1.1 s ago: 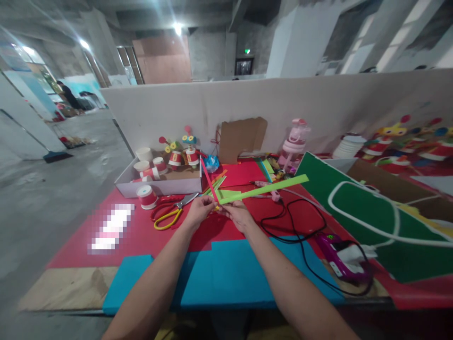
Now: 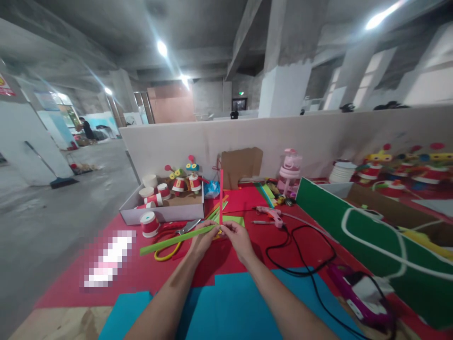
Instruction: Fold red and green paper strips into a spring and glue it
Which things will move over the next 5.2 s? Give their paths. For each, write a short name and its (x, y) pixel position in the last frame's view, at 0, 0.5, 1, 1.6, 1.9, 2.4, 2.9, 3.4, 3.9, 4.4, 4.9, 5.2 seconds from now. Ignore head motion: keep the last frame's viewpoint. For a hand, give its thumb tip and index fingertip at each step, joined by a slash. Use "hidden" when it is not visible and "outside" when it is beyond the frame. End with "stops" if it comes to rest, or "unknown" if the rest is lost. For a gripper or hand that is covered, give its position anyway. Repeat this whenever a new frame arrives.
green paper strip: (178, 239) (180, 239) (179, 232) (203, 198) (208, 196) (211, 193) (217, 190) (226, 189) (228, 190) (248, 197) (239, 219) (225, 202)
red paper strip: (222, 196) (223, 198) (229, 193) (244, 214) (254, 215) (237, 259) (193, 249) (182, 229) (186, 229) (192, 211) (198, 207) (184, 203)
left hand: (221, 226)/(220, 229) (220, 227)/(219, 228) (222, 227)/(219, 229) (222, 226)/(217, 231) (220, 226)/(217, 229) (221, 227)/(217, 231) (222, 229)/(221, 228) (221, 227)/(219, 228) (221, 228)/(220, 231) (224, 230)/(220, 236) (207, 233)/(209, 233) (208, 226)/(207, 228)
right hand: (221, 225)/(222, 225) (220, 228)/(221, 225) (222, 226)/(223, 227) (221, 227)/(224, 229) (221, 228)/(223, 228) (222, 228)/(222, 228) (224, 224)/(225, 225) (223, 226)/(223, 225) (222, 227)/(224, 229) (223, 225)/(223, 227) (258, 207)/(260, 214) (260, 209)/(256, 211)

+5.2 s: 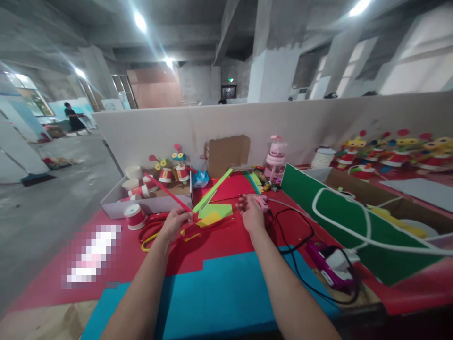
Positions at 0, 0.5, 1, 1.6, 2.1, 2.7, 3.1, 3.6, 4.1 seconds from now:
green paper strip: (212, 191) (234, 184) (226, 184) (236, 180) (242, 190) (238, 194) (239, 195) (243, 195) (243, 200)
red paper strip: (169, 194) (179, 201) (174, 210) (194, 208) (197, 189) (186, 193) (182, 195) (192, 193) (193, 191)
left hand: (195, 215)/(194, 217) (209, 217)/(207, 222) (204, 213)/(204, 215) (172, 201)/(172, 202) (208, 215)/(206, 214) (207, 212)/(204, 216) (206, 212)/(204, 217) (210, 216)/(207, 218) (209, 217)/(207, 220)
right hand: (245, 196)/(243, 198) (209, 214)/(210, 218) (208, 217)/(213, 220) (222, 213)/(223, 212) (214, 212)/(216, 213) (207, 216)/(210, 219) (207, 217)/(210, 219) (209, 214)/(212, 217) (211, 216)/(211, 216)

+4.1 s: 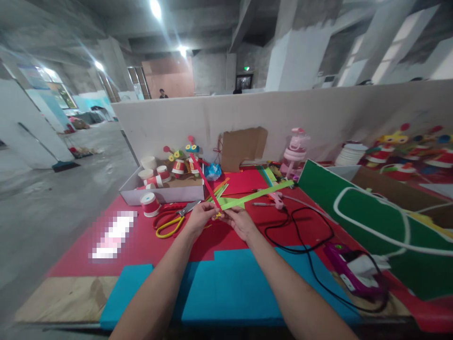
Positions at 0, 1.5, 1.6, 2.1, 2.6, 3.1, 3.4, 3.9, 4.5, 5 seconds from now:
green paper strip: (258, 195) (184, 202) (186, 199) (190, 193) (191, 192) (203, 179) (208, 174) (213, 179) (214, 180) (217, 173)
red paper strip: (206, 182) (229, 175) (232, 174) (242, 180) (242, 181) (251, 192) (257, 198) (256, 200) (209, 219) (198, 212)

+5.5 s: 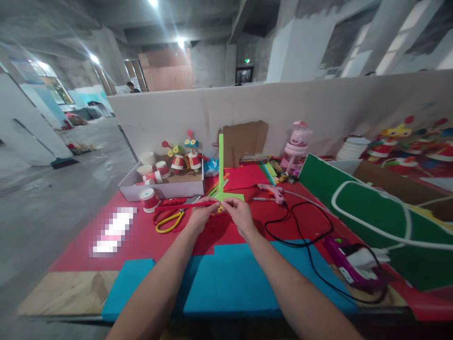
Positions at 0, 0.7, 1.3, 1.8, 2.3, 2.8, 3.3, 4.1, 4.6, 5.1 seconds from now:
green paper strip: (221, 167) (249, 177) (242, 191) (237, 172) (247, 175) (246, 172) (250, 181) (252, 182) (253, 185) (207, 225)
red paper strip: (188, 206) (201, 182) (198, 178) (193, 184) (192, 188) (196, 185) (194, 186) (203, 181) (206, 177) (211, 177)
left hand: (221, 203)/(218, 203) (223, 204)/(218, 208) (213, 205)/(208, 208) (216, 201)/(213, 205) (220, 202)/(216, 208) stops
right hand: (221, 201)/(223, 202) (222, 202)/(223, 204) (249, 186)/(252, 192) (222, 200)/(222, 199) (220, 202)/(222, 206) (220, 202)/(224, 206) (220, 204)/(224, 206) (220, 203)/(222, 204) stops

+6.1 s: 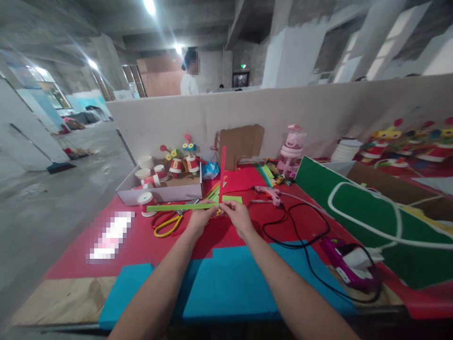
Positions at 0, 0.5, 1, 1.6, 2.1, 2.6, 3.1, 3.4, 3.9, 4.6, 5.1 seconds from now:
green paper strip: (182, 207) (182, 207) (184, 208) (193, 186) (202, 179) (205, 177) (207, 178) (209, 180) (209, 181) (210, 181) (216, 175)
red paper strip: (222, 175) (221, 176) (223, 175) (236, 188) (246, 195) (244, 196) (246, 202) (248, 202) (247, 196) (196, 232) (197, 218)

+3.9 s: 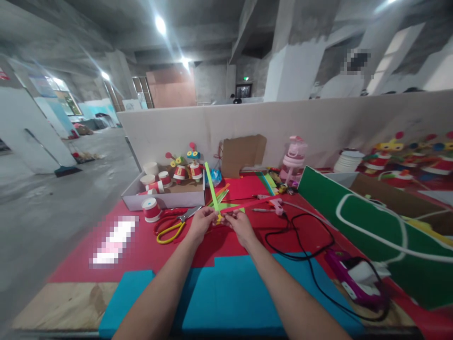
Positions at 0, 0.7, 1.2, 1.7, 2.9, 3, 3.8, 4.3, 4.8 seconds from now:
green paper strip: (212, 189) (213, 189) (219, 183) (222, 190) (246, 192) (247, 192) (195, 251) (191, 211) (188, 210)
red paper strip: (249, 204) (198, 240) (199, 225) (194, 214) (201, 194) (198, 193) (205, 193) (226, 186) (230, 188)

